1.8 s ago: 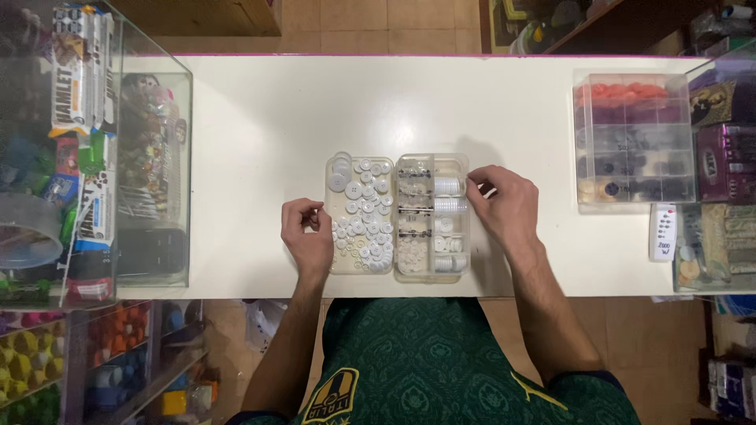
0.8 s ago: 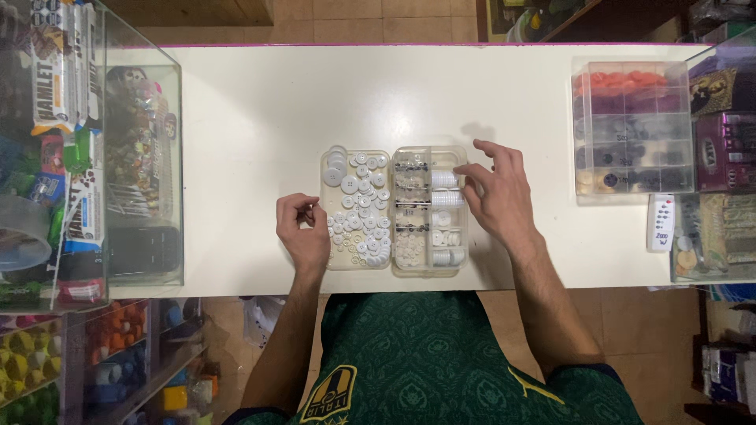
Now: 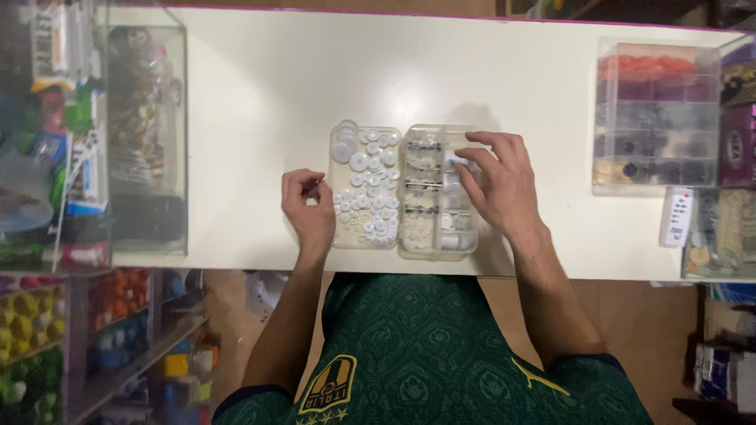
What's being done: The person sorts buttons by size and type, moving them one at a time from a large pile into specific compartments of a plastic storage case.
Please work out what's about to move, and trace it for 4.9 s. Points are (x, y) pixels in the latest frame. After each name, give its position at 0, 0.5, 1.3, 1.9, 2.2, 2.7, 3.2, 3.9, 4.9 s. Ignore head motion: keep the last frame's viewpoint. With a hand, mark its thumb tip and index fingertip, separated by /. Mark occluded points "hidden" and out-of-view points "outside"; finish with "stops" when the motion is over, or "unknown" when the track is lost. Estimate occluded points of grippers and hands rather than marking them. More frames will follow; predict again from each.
small bunch of medium white buttons: hidden hidden hidden (364, 154) (404, 146) (451, 149) (382, 144) (317, 218) (306, 212)
left hand: (320, 183)/(320, 178) (314, 186)/(308, 175) (318, 190)/(314, 178) (318, 189)/(313, 178) (364, 177)/(356, 164) (446, 155)/(447, 135) (389, 151)/(381, 126) (301, 201)/(318, 187) (308, 201)/(315, 180)
right hand: (460, 164)/(459, 154) (381, 189)/(369, 174) (379, 180)/(371, 165) (376, 162)/(370, 154) (411, 153)/(399, 139) (456, 148)/(451, 138) (386, 148)/(390, 135) (394, 152)/(387, 150) (385, 164)/(386, 163)

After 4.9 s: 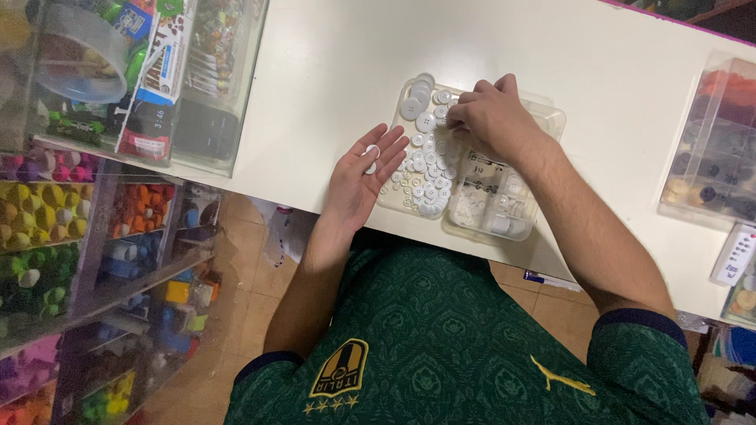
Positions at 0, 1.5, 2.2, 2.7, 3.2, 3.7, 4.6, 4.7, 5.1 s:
right hand: (454, 132)/(454, 131) (451, 107)/(445, 101) (434, 117)/(437, 119) (468, 113)/(461, 107) (473, 117)/(466, 111) (441, 206)/(436, 178) (424, 183)/(424, 160) (430, 169)/(429, 152) (453, 150)/(452, 132)

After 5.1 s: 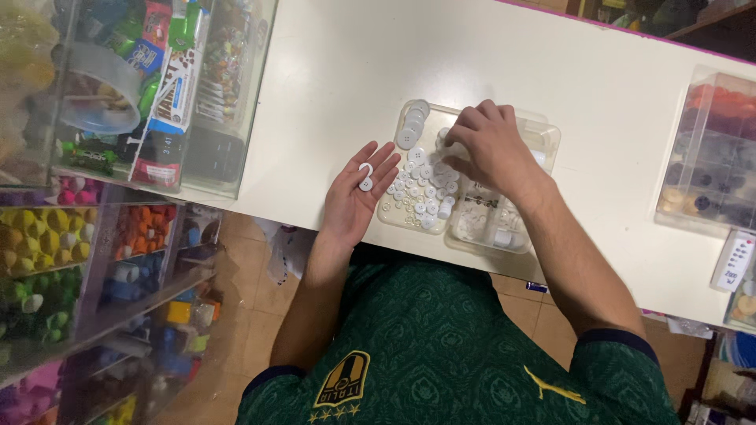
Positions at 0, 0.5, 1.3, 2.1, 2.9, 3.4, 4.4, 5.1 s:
small bunch of medium white buttons: (365, 177) (371, 175) (372, 174) (390, 177) (398, 167) (398, 159) (480, 200) hidden
single white button: hidden hidden hidden (411, 174) (546, 160) (550, 158) hidden hidden
left hand: (369, 169)/(375, 144) (374, 166)/(382, 142) (377, 165)/(385, 141) (369, 157)/(398, 139) (397, 155)/(411, 133) (399, 147)/(412, 127) (442, 182)/(484, 150) (477, 194)/(484, 169)
right hand: (453, 165)/(452, 148) (459, 172)/(459, 161) (443, 180)/(444, 169) (418, 178)/(413, 177) (548, 162)/(561, 157) (549, 163)/(558, 152) (481, 217)/(477, 195) (491, 217)/(482, 207)

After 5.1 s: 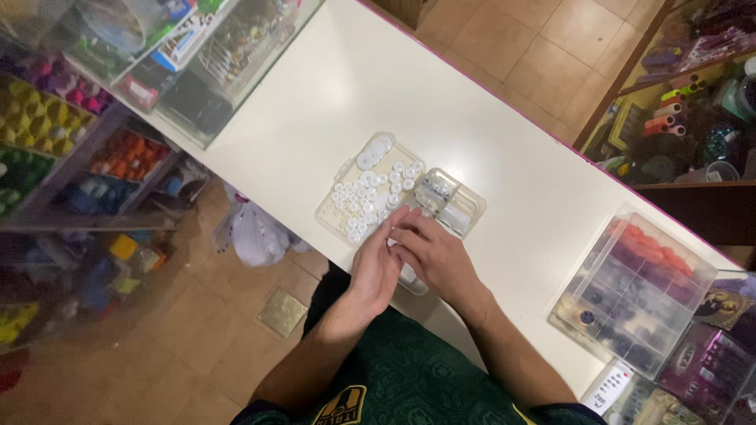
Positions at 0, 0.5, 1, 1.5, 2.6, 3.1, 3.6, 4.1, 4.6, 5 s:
small bunch of medium white buttons: hidden hidden hidden (381, 189) (392, 171) (392, 172) (433, 178) (482, 218) (486, 222) (447, 209)
left hand: (387, 223)/(406, 207) (378, 197)/(397, 184) (362, 182)/(383, 176) (343, 146)/(363, 144) (342, 164)/(345, 150) (345, 167)/(348, 157) (345, 160)/(349, 153) stops
right hand: (392, 247)/(389, 236) (379, 225)/(376, 212) (352, 201)/(358, 191) (378, 196)/(385, 191) (389, 177)/(395, 171) (389, 178)/(394, 174) (425, 185)/(435, 174) (476, 220)/(490, 218) (479, 222)/(494, 222) (439, 211)/(451, 204)

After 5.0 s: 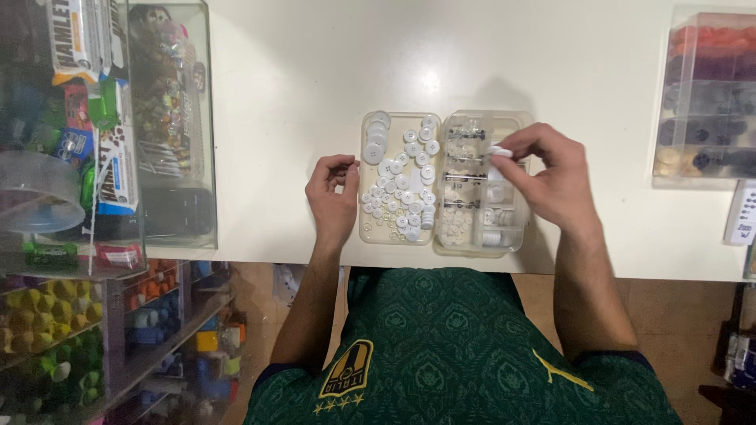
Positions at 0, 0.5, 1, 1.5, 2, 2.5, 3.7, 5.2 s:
stack of large white buttons: (376, 138) (376, 138) (376, 138) (376, 138) (376, 138) (374, 133) (411, 156) (441, 194)
left hand: (352, 168)/(352, 159) (352, 168)/(354, 160) (353, 167)/(355, 160) (351, 168)/(354, 160) (353, 167)/(356, 161) (369, 167)/(367, 155) (418, 155)/(421, 121) (432, 164)/(452, 155)
right hand: (492, 159)/(502, 144) (412, 188)/(413, 183) (413, 187)/(414, 178) (398, 176)/(401, 156) (388, 180)/(393, 166) (378, 148)/(384, 109) (422, 167)/(421, 145) (436, 209)/(443, 183)

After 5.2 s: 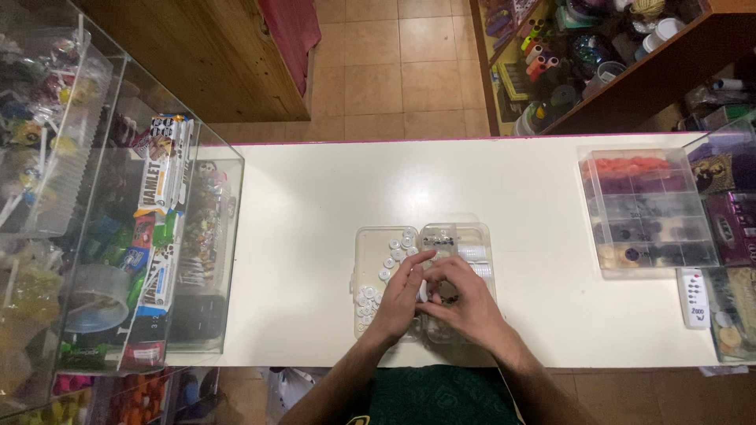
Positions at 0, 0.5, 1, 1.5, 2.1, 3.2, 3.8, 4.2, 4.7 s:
stack of large white buttons: (422, 290) (417, 294) (413, 292) (426, 290) (462, 286) (424, 305) stops
large white button: hidden hidden hidden hidden (477, 279) (465, 247) (464, 247) hidden hidden
left hand: (413, 267)/(430, 259) (407, 264)/(419, 246) (408, 266)/(420, 248) (422, 272)/(437, 259) (457, 273)/(474, 266) (409, 295)/(422, 287) stops
right hand: (420, 304)/(422, 281) (411, 302)/(414, 284) (410, 295)/(408, 280) (420, 299)/(419, 273) (471, 286)/(471, 264) (466, 242)/(474, 240) (465, 242)/(472, 245) (454, 234)/(462, 241) (463, 235)/(464, 232)

